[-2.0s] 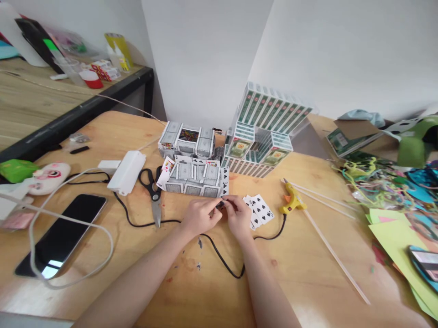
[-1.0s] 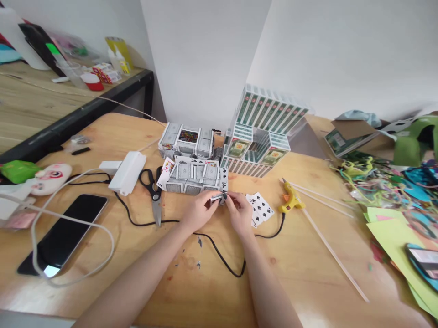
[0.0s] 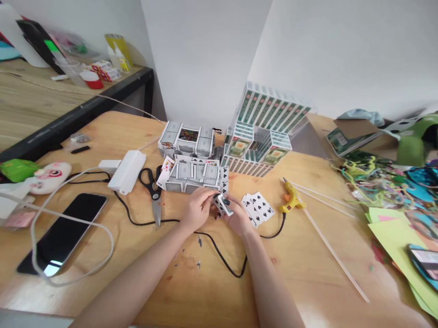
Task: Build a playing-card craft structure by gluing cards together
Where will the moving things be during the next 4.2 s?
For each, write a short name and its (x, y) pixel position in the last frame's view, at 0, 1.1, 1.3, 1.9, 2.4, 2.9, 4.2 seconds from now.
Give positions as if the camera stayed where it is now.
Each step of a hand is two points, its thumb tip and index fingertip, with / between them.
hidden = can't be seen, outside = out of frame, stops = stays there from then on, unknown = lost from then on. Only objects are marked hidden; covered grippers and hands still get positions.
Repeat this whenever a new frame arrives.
folded grey-backed playing card: (221, 204) (221, 195) (224, 196) (221, 201) (228, 207) (222, 201) (223, 204)
folded black-suit playing card: (224, 206) (225, 196) (228, 195) (228, 195) (237, 193) (238, 192) (225, 203)
left hand: (211, 195)/(219, 195) (210, 193)/(211, 188) (210, 197)/(212, 192) (223, 209)/(217, 208) (226, 218)/(225, 213) (222, 209)/(220, 206) (219, 213)/(218, 210)
right hand: (225, 203)/(218, 200) (228, 199)/(226, 190) (231, 198)/(230, 189) (232, 199)/(232, 187) (245, 190)/(242, 183) (244, 192)/(241, 182) (224, 201)/(221, 192)

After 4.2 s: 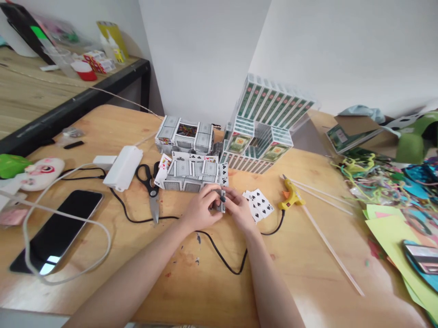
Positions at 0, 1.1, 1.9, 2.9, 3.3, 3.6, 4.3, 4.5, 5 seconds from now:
left hand: (218, 210)/(217, 207) (217, 194)/(219, 187) (222, 208)/(222, 188) (219, 203)/(222, 186) (218, 200)/(221, 184) (218, 201)/(223, 184) (218, 205)/(224, 184) (215, 195)/(217, 185) (221, 197)/(220, 194)
right hand: (223, 199)/(220, 189) (220, 205)/(234, 183) (227, 202)/(232, 180) (226, 195)/(222, 187) (228, 192)/(224, 192) (230, 193)/(225, 196) (225, 195)/(225, 192) (225, 194)/(223, 193) (230, 193)/(225, 203)

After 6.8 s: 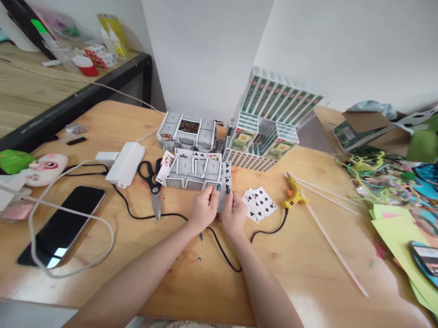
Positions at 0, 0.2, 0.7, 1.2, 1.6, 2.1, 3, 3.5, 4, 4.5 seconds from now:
folded grey-backed playing card: (221, 199) (221, 199) (225, 199) (223, 197) (226, 193) (226, 191) (214, 190) (205, 179) (194, 172) (194, 172)
pair of spade playing cards: (262, 202) (262, 202) (262, 202) (262, 202) (262, 202) (262, 202) (262, 202) (262, 202) (255, 197) (252, 199)
left hand: (217, 190)/(215, 201) (217, 191)/(215, 202) (224, 194)/(214, 206) (222, 192)/(217, 207) (228, 201)/(220, 208) (220, 191)/(215, 209) (213, 186)/(208, 195) (212, 186)/(212, 198) (218, 193)/(211, 204) (219, 194)/(211, 204)
right hand: (230, 193)/(225, 204) (229, 193)/(225, 204) (236, 190)/(231, 202) (234, 190)/(229, 198) (239, 188)/(234, 197) (234, 189)/(230, 193) (221, 196)/(216, 195) (220, 173)/(215, 177) (252, 194)/(260, 183) (252, 207)/(260, 200)

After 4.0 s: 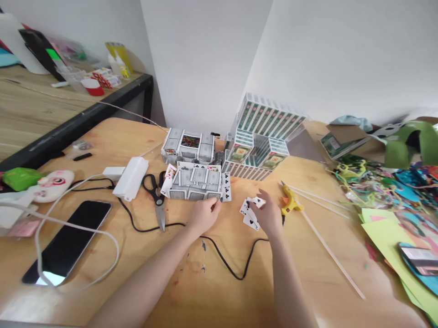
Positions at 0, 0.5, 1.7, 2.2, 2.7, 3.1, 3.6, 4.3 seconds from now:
pair of spade playing cards: (254, 205) (251, 207) (224, 200) (223, 201) stops
left hand: (220, 202)/(213, 214) (221, 203)/(213, 214) (217, 201)/(215, 207) (215, 197)/(209, 204) (213, 198)/(205, 205) stops
right hand: (251, 202)/(257, 191) (251, 215)/(259, 208) (227, 200)/(230, 200) (230, 199)/(226, 206) (226, 201)/(225, 204) (226, 202)/(224, 202) (225, 203)/(225, 207) (225, 203)/(223, 203)

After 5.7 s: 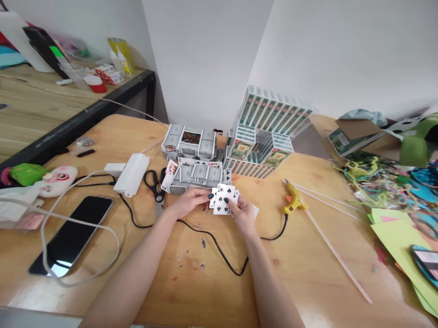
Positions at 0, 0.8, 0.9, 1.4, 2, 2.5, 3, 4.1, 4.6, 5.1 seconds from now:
pair of spade playing cards: (224, 200) (223, 200) (223, 200) (223, 201) (223, 200) (221, 200) (223, 201) (228, 197) (233, 208) (234, 209)
left hand: (213, 198)/(211, 206) (220, 198)/(218, 205) (220, 199)/(217, 205) (218, 198)/(214, 208) (216, 197)/(213, 208) (214, 195)/(213, 204) (215, 195)/(212, 206) (220, 199)/(213, 213) (228, 209)/(220, 220) (228, 213)/(223, 222)

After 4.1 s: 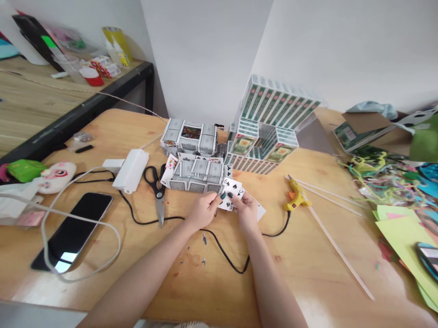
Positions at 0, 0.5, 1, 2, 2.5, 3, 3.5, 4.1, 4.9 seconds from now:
pair of spade playing cards: (230, 193) (235, 204) (236, 206) (223, 205) (227, 206) (223, 205) (222, 211) (220, 211) (224, 196)
left hand: (222, 196)/(214, 210) (229, 206)/(221, 217) (230, 210)/(225, 219) (220, 198)/(222, 199) (221, 204)/(225, 201) (219, 197)/(221, 195) (219, 198)/(219, 198) (218, 196)/(218, 197) (221, 196)/(222, 196)
right hand: (231, 195)/(230, 195) (229, 201)/(232, 198) (230, 202)/(233, 199) (229, 197)/(225, 197) (233, 199)/(228, 199) (232, 197)/(229, 197) (224, 200)/(220, 203) (227, 206)/(218, 200) (234, 196)/(233, 196)

